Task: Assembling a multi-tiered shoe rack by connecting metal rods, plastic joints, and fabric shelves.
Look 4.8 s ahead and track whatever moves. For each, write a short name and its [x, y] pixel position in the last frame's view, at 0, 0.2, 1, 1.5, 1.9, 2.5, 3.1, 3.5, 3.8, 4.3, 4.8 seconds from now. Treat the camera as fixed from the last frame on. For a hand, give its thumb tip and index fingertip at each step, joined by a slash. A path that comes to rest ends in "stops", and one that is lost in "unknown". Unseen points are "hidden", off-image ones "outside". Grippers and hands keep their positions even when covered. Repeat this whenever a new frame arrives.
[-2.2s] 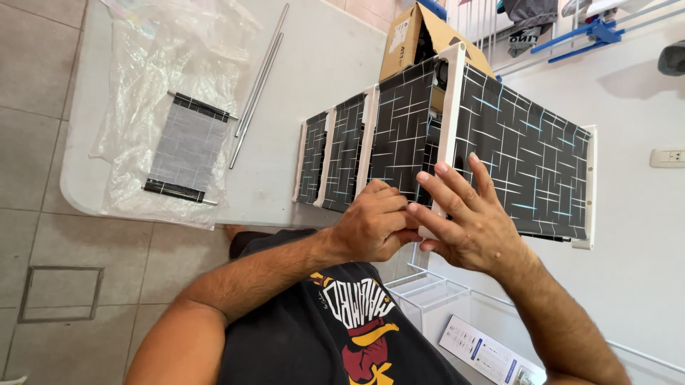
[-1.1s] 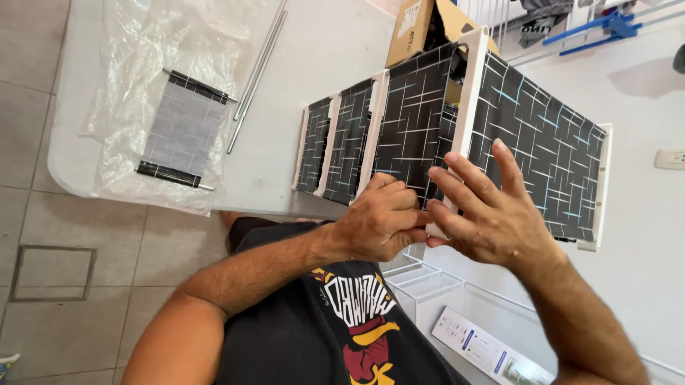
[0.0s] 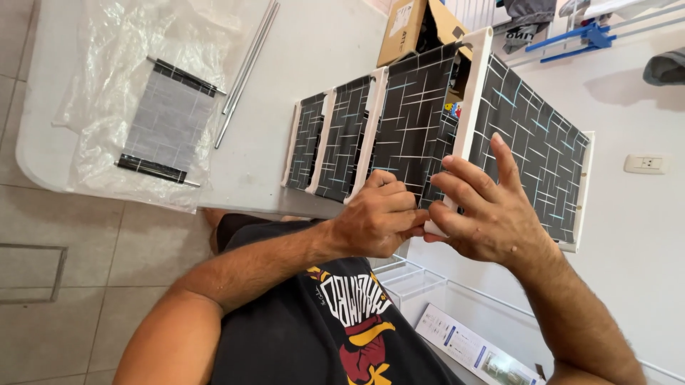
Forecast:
black fabric shoe rack with white frame: [441, 139] [439, 137] [431, 139] [433, 140] [432, 139] [428, 135] [425, 135] [412, 131] [407, 130] [405, 126] [400, 131]
left hand: [431, 226]/[425, 218] [426, 222]/[417, 221] [425, 219]/[417, 222] [430, 222]/[413, 221] [424, 217]/[420, 220] [426, 216]/[416, 219] [425, 216]/[415, 222] [430, 210]/[429, 206] [474, 192]/[462, 190] [520, 125]/[511, 118] [508, 103]/[505, 95]
right hand: [416, 236]/[438, 209] [419, 238]/[438, 210] [421, 237]/[440, 210] [420, 234]/[443, 214] [424, 235]/[449, 214] [416, 230]/[439, 211] [418, 235]/[443, 216] [426, 235]/[444, 208] [484, 219]/[491, 177] [532, 142]/[529, 86] [519, 113]/[509, 60]

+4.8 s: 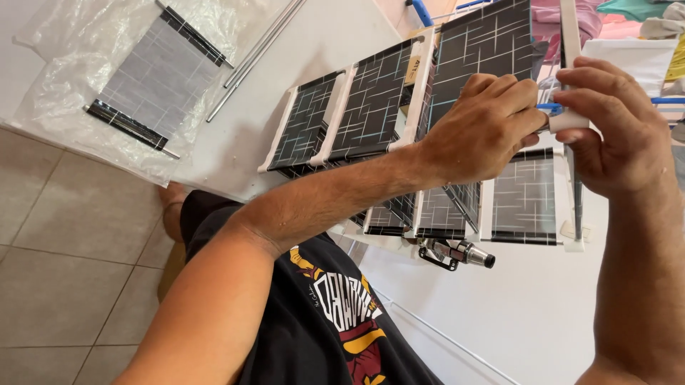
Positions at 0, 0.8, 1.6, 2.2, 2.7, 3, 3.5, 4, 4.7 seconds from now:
black fabric shoe rack with white frame: [433, 139] [432, 155] [437, 154] [432, 142] [433, 158] [432, 166] [428, 174] [423, 175] [421, 178]
left hand: [539, 135]/[537, 128] [532, 133]/[523, 129] [611, 97]/[610, 80] [657, 55]/[669, 54] [652, 60]/[649, 64] [623, 54]/[633, 64] [582, 69]/[582, 72] [578, 70]/[576, 75] [574, 71]/[570, 73]
right hand: [561, 142]/[558, 95] [548, 137]/[546, 106] [650, 94]/[621, 63] unknown

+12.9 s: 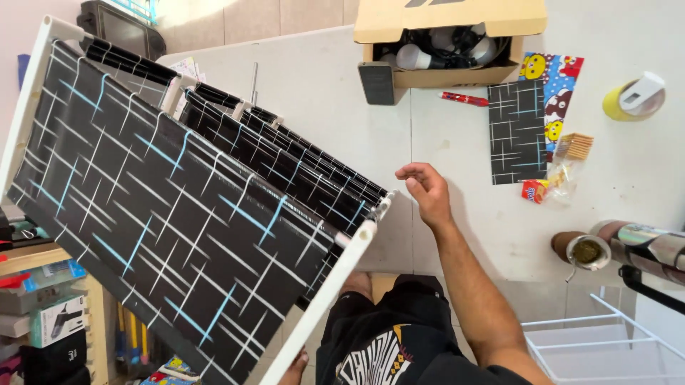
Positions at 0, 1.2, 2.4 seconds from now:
black fabric shoe rack with white frame: hidden [229, 312] [270, 253]
right hand: [408, 175]/[404, 167] [362, 294]/[352, 275] [369, 251]/[374, 245]

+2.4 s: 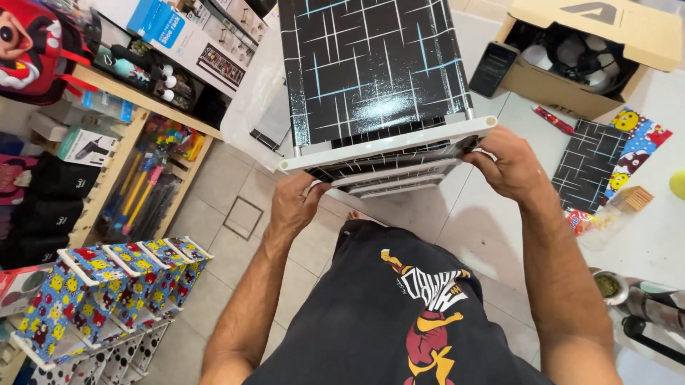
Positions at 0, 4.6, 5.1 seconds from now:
black fabric shoe rack with white frame: [375, 118] [335, 82] [319, 88]
left hand: [329, 184]/[326, 179] [210, 39]/[235, 31] [212, 8]/outside

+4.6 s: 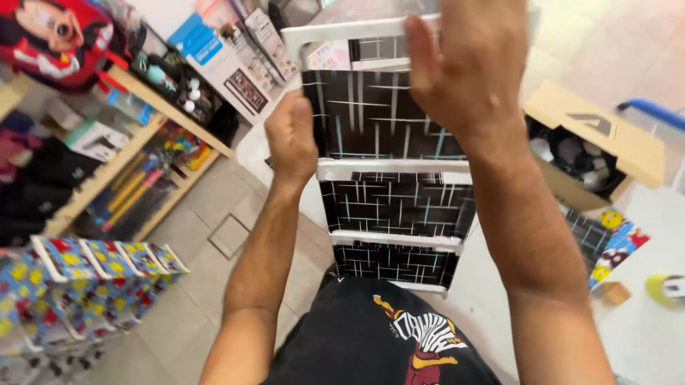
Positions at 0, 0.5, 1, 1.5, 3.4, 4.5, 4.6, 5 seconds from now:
black fabric shoe rack with white frame: [391, 150] [378, 154] [377, 154] [377, 154] [375, 152] [383, 149] [396, 159] [430, 140]
left hand: [297, 96]/[312, 90] [303, 72]/[315, 46] [303, 70]/[320, 71] [302, 73]/[315, 78] [302, 67]/[321, 64] [296, 100]/[275, 44] [309, 113]/[299, 63] [346, 165]/[331, 119]

